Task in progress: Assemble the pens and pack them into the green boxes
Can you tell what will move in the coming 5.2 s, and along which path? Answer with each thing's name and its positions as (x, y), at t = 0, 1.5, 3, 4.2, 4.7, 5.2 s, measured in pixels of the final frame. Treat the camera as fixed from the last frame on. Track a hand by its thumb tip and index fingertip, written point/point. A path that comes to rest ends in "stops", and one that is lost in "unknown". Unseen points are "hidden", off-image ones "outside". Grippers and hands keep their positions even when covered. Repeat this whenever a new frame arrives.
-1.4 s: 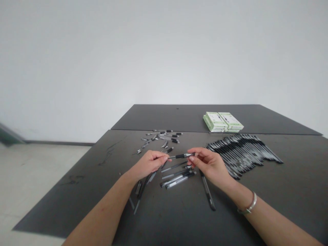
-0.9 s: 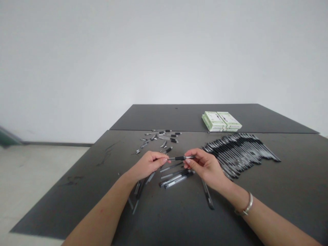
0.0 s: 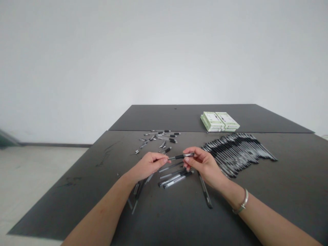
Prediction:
clear pen with black grip and cap: (176, 157) (214, 167) hidden hidden hidden hidden
right hand: (184, 160)/(183, 155) (203, 159)/(207, 157) (207, 157)/(207, 152) (221, 146)/(221, 146) (222, 146)/(225, 145) (220, 148)/(224, 145)

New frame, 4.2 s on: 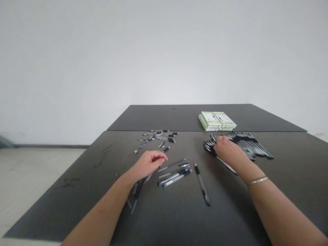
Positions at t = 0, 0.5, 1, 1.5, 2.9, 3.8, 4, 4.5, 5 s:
clear pen barrel with black grip: (174, 179) (174, 179) (174, 179) (174, 179) (174, 179) (176, 177) (175, 176) (171, 167) (162, 154)
thin ink refill: (172, 165) (172, 165) (172, 165) (172, 165) (171, 166) (180, 149) (180, 149) (183, 144) (192, 144)
left hand: (165, 161)/(167, 162) (164, 161)/(167, 162) (165, 161)/(167, 162) (164, 160)/(167, 162) (164, 168)/(164, 169) (174, 182)/(171, 178) (174, 183)/(170, 180) (169, 171)/(167, 171) (163, 155)/(161, 157)
right hand: (218, 145)/(218, 144) (219, 145)/(222, 144) (217, 147)/(222, 144) (211, 143)/(213, 140) (181, 162)/(177, 164) (188, 153)/(185, 153) (188, 152)/(185, 152) (193, 148)/(189, 147) (203, 143)/(200, 141)

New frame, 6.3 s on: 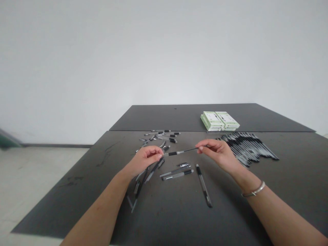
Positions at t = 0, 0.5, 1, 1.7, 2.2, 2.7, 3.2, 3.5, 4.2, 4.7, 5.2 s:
clear pen barrel with black grip: (163, 156) (165, 157) (166, 157) (155, 145) (154, 142) (154, 144) (155, 145) (157, 146) (164, 153) (165, 155) (166, 156)
thin ink refill: (187, 150) (183, 154) (172, 157) hidden hidden hidden hidden hidden hidden hidden hidden
small silver pen tip: hidden hidden hidden hidden hidden hidden (166, 143) (173, 141) (185, 149) (185, 153) (184, 154)
left hand: (163, 156)/(162, 158) (165, 157)/(165, 160) (166, 157)/(166, 159) (156, 145)/(156, 146) (154, 144)/(154, 146) (153, 144)/(154, 145) (154, 145)/(155, 146) (156, 147)/(157, 148) (163, 154)/(166, 154) (164, 156)/(168, 156) (165, 157)/(169, 157)
right hand: (199, 148)/(196, 147) (193, 149)/(191, 150) (188, 152)/(186, 153) (185, 162)/(181, 162) (168, 145)/(163, 146) (165, 146)/(164, 148) (167, 146)/(167, 147) (176, 146)/(173, 144) (187, 150)/(186, 148) (185, 155)/(184, 151) (184, 157)/(183, 154)

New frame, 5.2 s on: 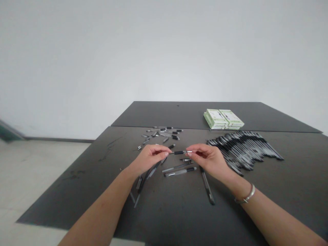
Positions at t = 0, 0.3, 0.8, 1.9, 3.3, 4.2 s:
right hand: (188, 155)/(186, 151) (187, 154)/(185, 151) (187, 153)/(185, 152) (188, 153)/(186, 155) (188, 153)/(190, 165) (188, 155)/(188, 160)

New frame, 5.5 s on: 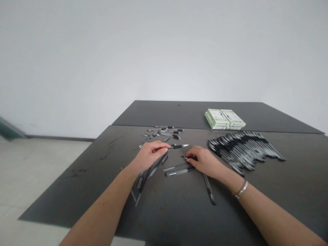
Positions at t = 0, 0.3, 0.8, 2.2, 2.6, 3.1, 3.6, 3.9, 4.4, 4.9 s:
clear pen barrel with black grip: (169, 148) (170, 149) (170, 149) (172, 154) (173, 154) (163, 143) (137, 140) (129, 135) (127, 135) (123, 134)
small silver pen tip: (186, 146) (187, 147) (186, 148) hidden hidden (179, 139) (153, 132) (143, 125) (141, 125) (138, 122)
clear pen cap with black clip: (188, 158) (192, 145) (195, 147) (191, 153) (192, 153) (189, 148) (184, 155) stops
left hand: (168, 149)/(171, 149) (168, 150)/(172, 150) (168, 151)/(171, 151) (170, 154)/(175, 154) (170, 155)/(175, 155) (161, 143)/(166, 144) (133, 140)/(136, 140) (126, 136)/(128, 136) (125, 136)/(127, 136) (121, 136)/(123, 135)
right hand: (188, 159)/(187, 159) (192, 150)/(192, 148) (194, 150)/(192, 146) (189, 155)/(187, 152) (190, 155)/(187, 153) (189, 150)/(188, 149) (182, 152)/(181, 153) (161, 123)/(157, 124) (152, 127)/(152, 125) (158, 133)/(157, 135)

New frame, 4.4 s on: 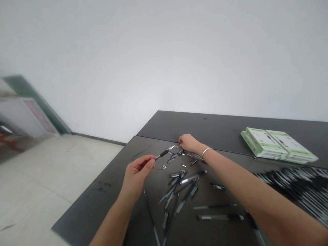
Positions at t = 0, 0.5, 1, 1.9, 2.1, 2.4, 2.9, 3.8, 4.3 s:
clear pen barrel with black grip: (156, 159) (153, 159) (149, 170) outside outside outside outside outside outside
small silver pen tip: (172, 148) (170, 146) (167, 157) outside outside outside outside hidden hidden
left hand: (154, 160)/(156, 158) (152, 163)/(153, 159) (146, 175)/(148, 171) outside outside outside outside outside outside
right hand: (177, 144)/(177, 141) (186, 155)/(185, 156) (165, 152)/(166, 150) unknown

